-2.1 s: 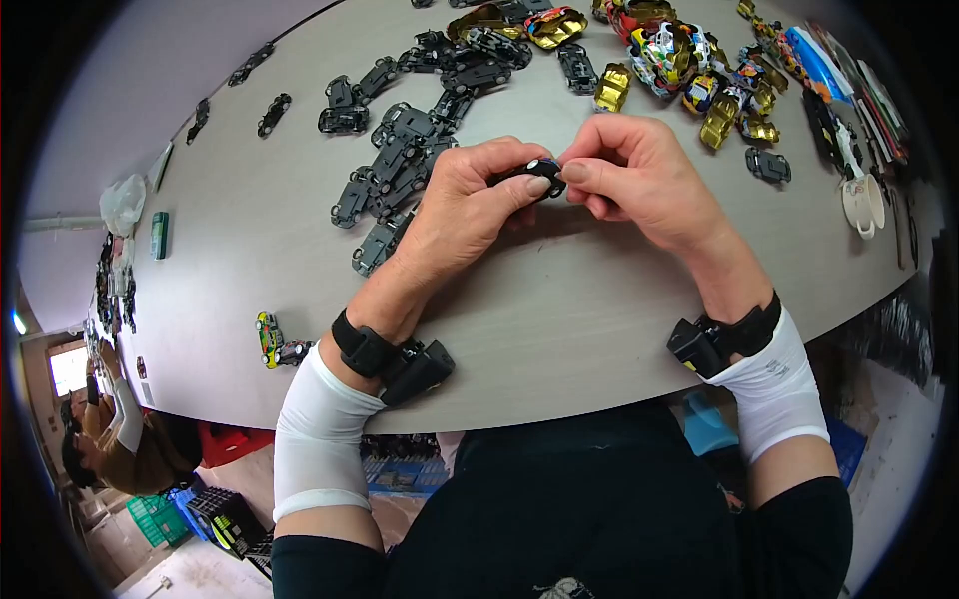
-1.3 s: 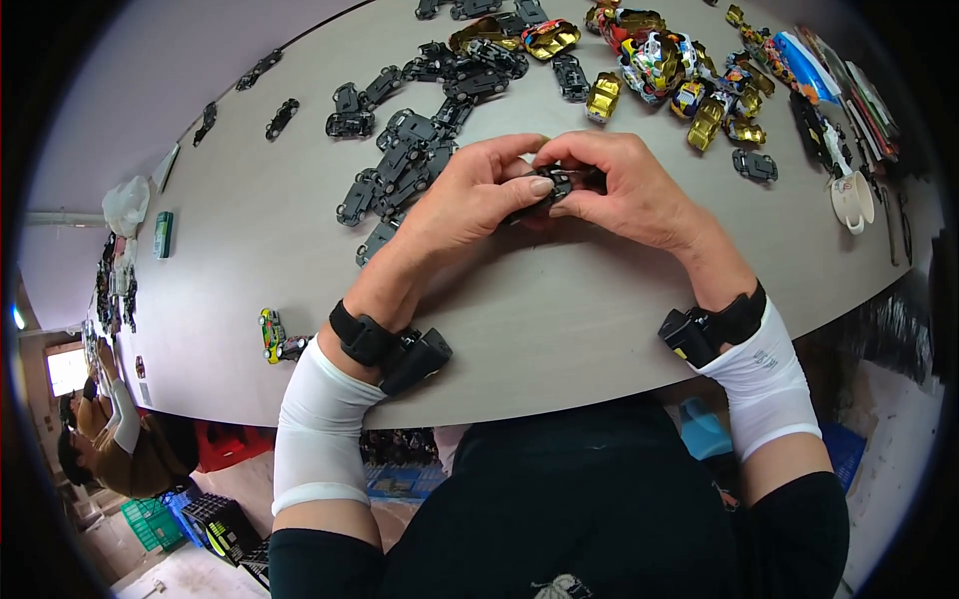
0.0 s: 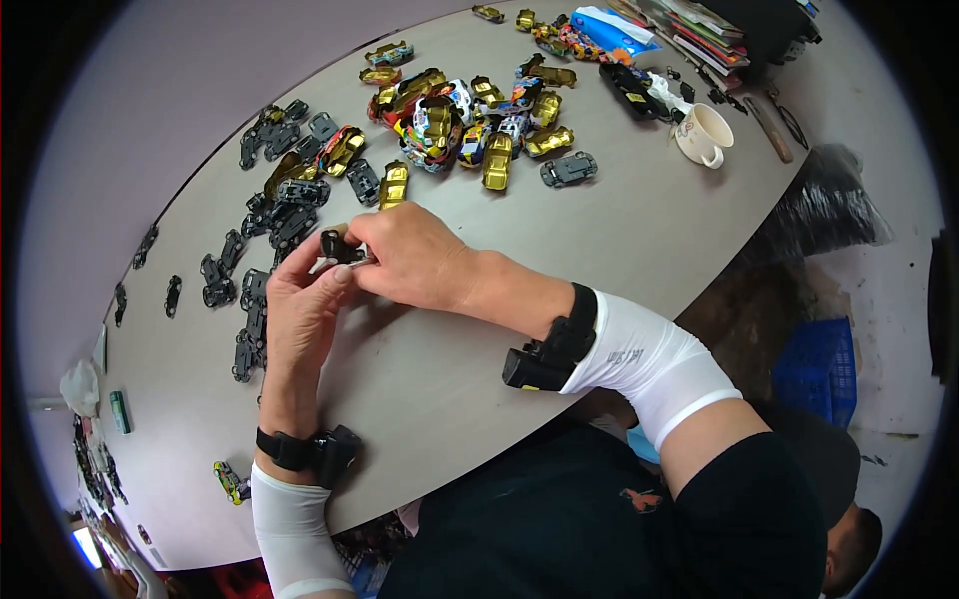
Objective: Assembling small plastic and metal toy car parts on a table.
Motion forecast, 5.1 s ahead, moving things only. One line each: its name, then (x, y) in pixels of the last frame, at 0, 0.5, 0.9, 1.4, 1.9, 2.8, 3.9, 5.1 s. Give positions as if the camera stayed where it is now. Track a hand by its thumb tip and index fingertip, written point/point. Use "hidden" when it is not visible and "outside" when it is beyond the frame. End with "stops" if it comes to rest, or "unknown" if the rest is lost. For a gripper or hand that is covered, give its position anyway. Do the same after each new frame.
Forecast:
black toy car chassis: (342, 249) (340, 271) (327, 276) (333, 271) (344, 276) (368, 298) (339, 274) (340, 265)
red and yellow toy car shell: hidden hidden (376, 246) (387, 220) (389, 237) (402, 270) (371, 253) (373, 238)
small black-handled screwdriver: hidden hidden hidden hidden (433, 231) (415, 230) (414, 249) (422, 236)
left hand: (346, 271)/(338, 231) (328, 272)/(343, 246) (311, 276)/(334, 247) (313, 276)/(342, 238) (331, 280)/(347, 243) (351, 295)/(387, 267) (319, 271)/(342, 243) (328, 266)/(337, 234)
right hand: (356, 273)/(355, 246) (479, 183)/(484, 177) (407, 220)/(402, 230) (415, 234)/(398, 208) (402, 258)/(408, 238) (385, 255)/(384, 244) (396, 267)/(384, 234) (383, 264)/(369, 240)

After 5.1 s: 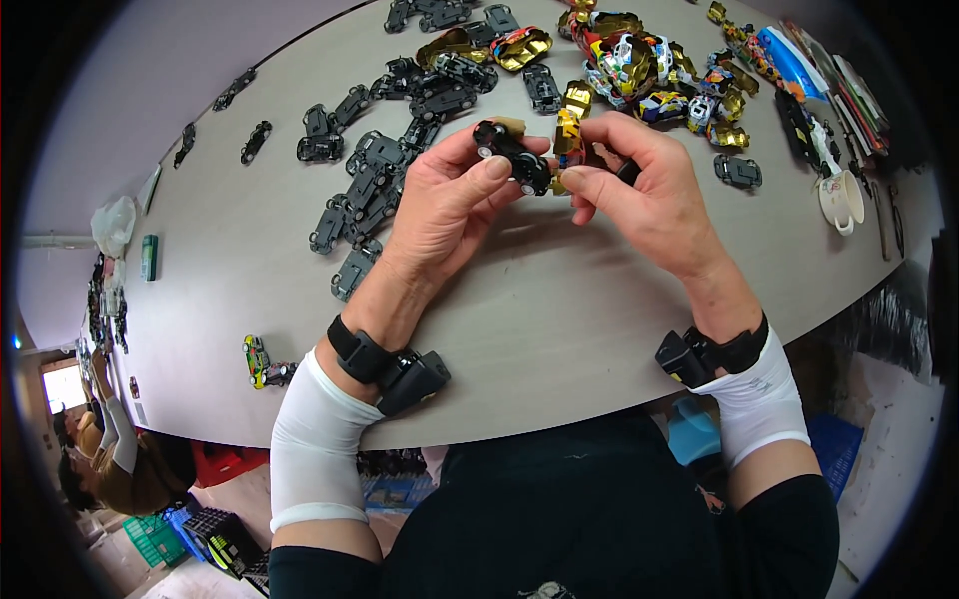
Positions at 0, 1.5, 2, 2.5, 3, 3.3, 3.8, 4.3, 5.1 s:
black toy car chassis: (514, 159) (546, 185) (523, 174) (517, 186) (518, 183) (517, 180) (502, 169) (507, 182) (518, 188)
red and yellow toy car shell: (568, 147) (546, 164) (540, 166) (535, 168) hidden hidden hidden (506, 165) (535, 177)
small black-handled screwdriver: (623, 169) (608, 190) (612, 171) (569, 189) (565, 180) (563, 175) (557, 182) (568, 185) (564, 190)
left hand: (506, 154)/(516, 125) (542, 202)/(538, 136) (504, 153)/(510, 151) (517, 180)/(531, 159) (532, 185)/(536, 169) (530, 185)/(532, 169) (524, 175)/(516, 148) (531, 187)/(532, 161) (531, 194)/(536, 175)
right hand: (570, 178)/(559, 146) (574, 191)/(543, 145) (560, 187)/(558, 170) (576, 182)/(559, 182) (566, 181)/(562, 180) (562, 184)/(551, 182) (563, 182)/(545, 175) (575, 184)/(555, 183) (570, 189)/(559, 195)

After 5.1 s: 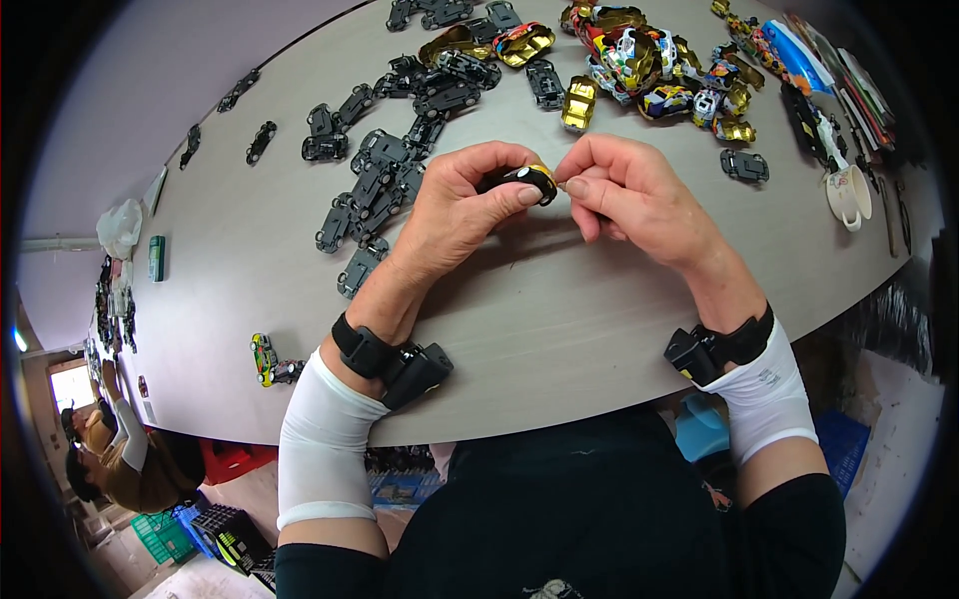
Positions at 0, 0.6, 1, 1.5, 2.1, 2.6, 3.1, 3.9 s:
black toy car chassis: (523, 184) (528, 196) (532, 188) (553, 202) (537, 371) (363, 455) stops
small black-handled screwdriver: (568, 186) (568, 201) (577, 202) (587, 204) (583, 290) (576, 297) (638, 269) hidden
left hand: (535, 190)/(540, 170) (544, 201)/(545, 182) (549, 189)/(552, 176) (553, 189)/(558, 181) (424, 187)/(438, 191) (412, 263)/(410, 253) (415, 265)/(409, 250) (389, 275)/(391, 250)
right hand: (574, 184)/(564, 190) (573, 196)/(572, 204) (575, 186)/(580, 201) (558, 228)/(551, 182) (572, 322)/(568, 288) (556, 321)/(537, 292) (607, 281)/(598, 260) (687, 282)/(685, 262)

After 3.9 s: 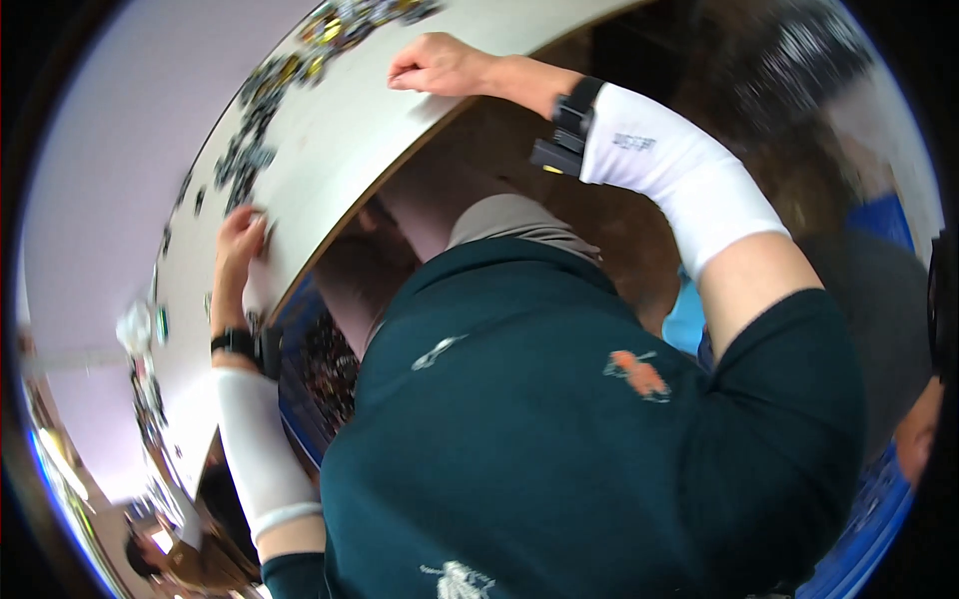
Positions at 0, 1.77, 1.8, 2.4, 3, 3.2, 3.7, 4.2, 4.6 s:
left hand: (262, 218)/(264, 209) (254, 223)/(253, 219) (255, 222)/(253, 218) (257, 227)/(257, 219) (275, 239)/(275, 225) (264, 244)/(264, 226) (256, 234)/(257, 221) (262, 236)/(260, 224) (273, 232)/(275, 223)
right hand: (395, 88)/(396, 83) (448, 37)/(454, 38) (452, 36)/(457, 36) (460, 36)/(462, 37) (483, 42)/(487, 42) (462, 43)/(465, 42) (467, 35)/(468, 36) (470, 36)/(483, 41) (481, 31)/(487, 32)

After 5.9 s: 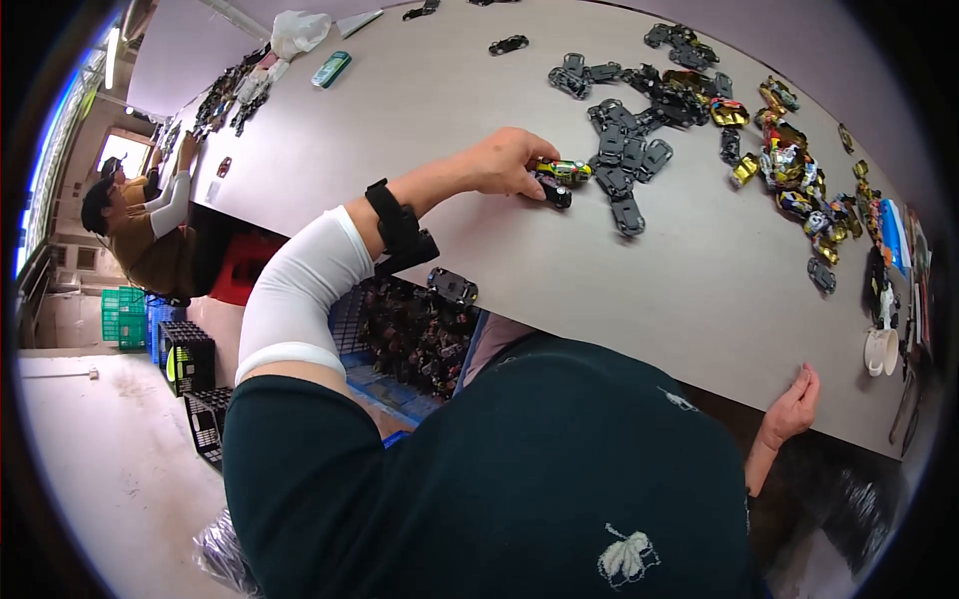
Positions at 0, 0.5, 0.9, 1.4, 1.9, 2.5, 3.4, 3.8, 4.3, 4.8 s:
black toy car: (551, 192) (520, 192) (515, 204) hidden hidden hidden hidden hidden hidden hidden
black toy car chassis: hidden hidden hidden hidden (609, 138) (696, 167) (694, 191) (673, 153) (690, 188) (680, 171)
white toy car shell with gold interior: (745, 171) (745, 171) (745, 171) (745, 171) (745, 171) (745, 171) (745, 171) (745, 171) (719, 183) (709, 182)
left hand: (541, 185)/(555, 156) (496, 202)/(547, 163) (540, 189)/(558, 143) (409, 305)/(437, 300) (608, 157)/(599, 134) (695, 181)/(698, 175) (683, 194)/(693, 175) (677, 156)/(682, 141) (691, 203)/(702, 189) (682, 160)/(692, 173)
right hand: (806, 372)/(806, 365) (810, 369)/(811, 362) (809, 373)/(810, 365) (805, 377)/(804, 372) (793, 321)/(788, 312) (698, 193)/(691, 199) (714, 189)/(708, 201) (720, 184)/(729, 178) (743, 171)/(736, 176) (731, 193)/(729, 167)

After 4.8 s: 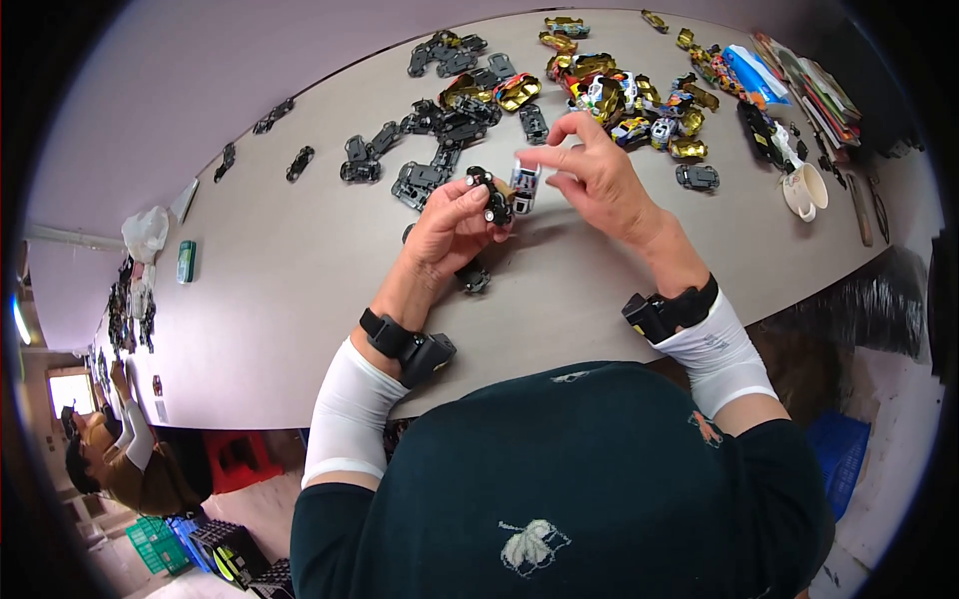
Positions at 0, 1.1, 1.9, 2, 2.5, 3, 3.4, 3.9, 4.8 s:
black toy car chassis: (490, 196) (499, 195) (513, 204) (525, 205) (507, 210) (505, 205) (504, 205) (498, 197) (501, 205)
white toy car shell with gold interior: (523, 186) (533, 184) (522, 197) (515, 194) (515, 202) stops
small black-handled screwdriver: hidden (570, 190) (557, 194) (555, 194) (547, 196) (560, 238) (557, 230) hidden hidden
left hand: (482, 188)/(505, 186) (502, 205)/(508, 178) (527, 214)/(524, 178) (527, 211)/(520, 167) (501, 197)/(504, 192) (503, 196)/(506, 187) (503, 195)/(506, 188) (503, 192)/(501, 190) (511, 200)/(508, 193)
right hand: (554, 178)/(532, 159) (545, 204)/(544, 185) (542, 209)/(535, 195) (539, 210)/(537, 197) (530, 205)/(523, 205) (537, 215)/(526, 216) (535, 210)/(526, 213) (528, 201)/(518, 203) (525, 210)/(518, 213)

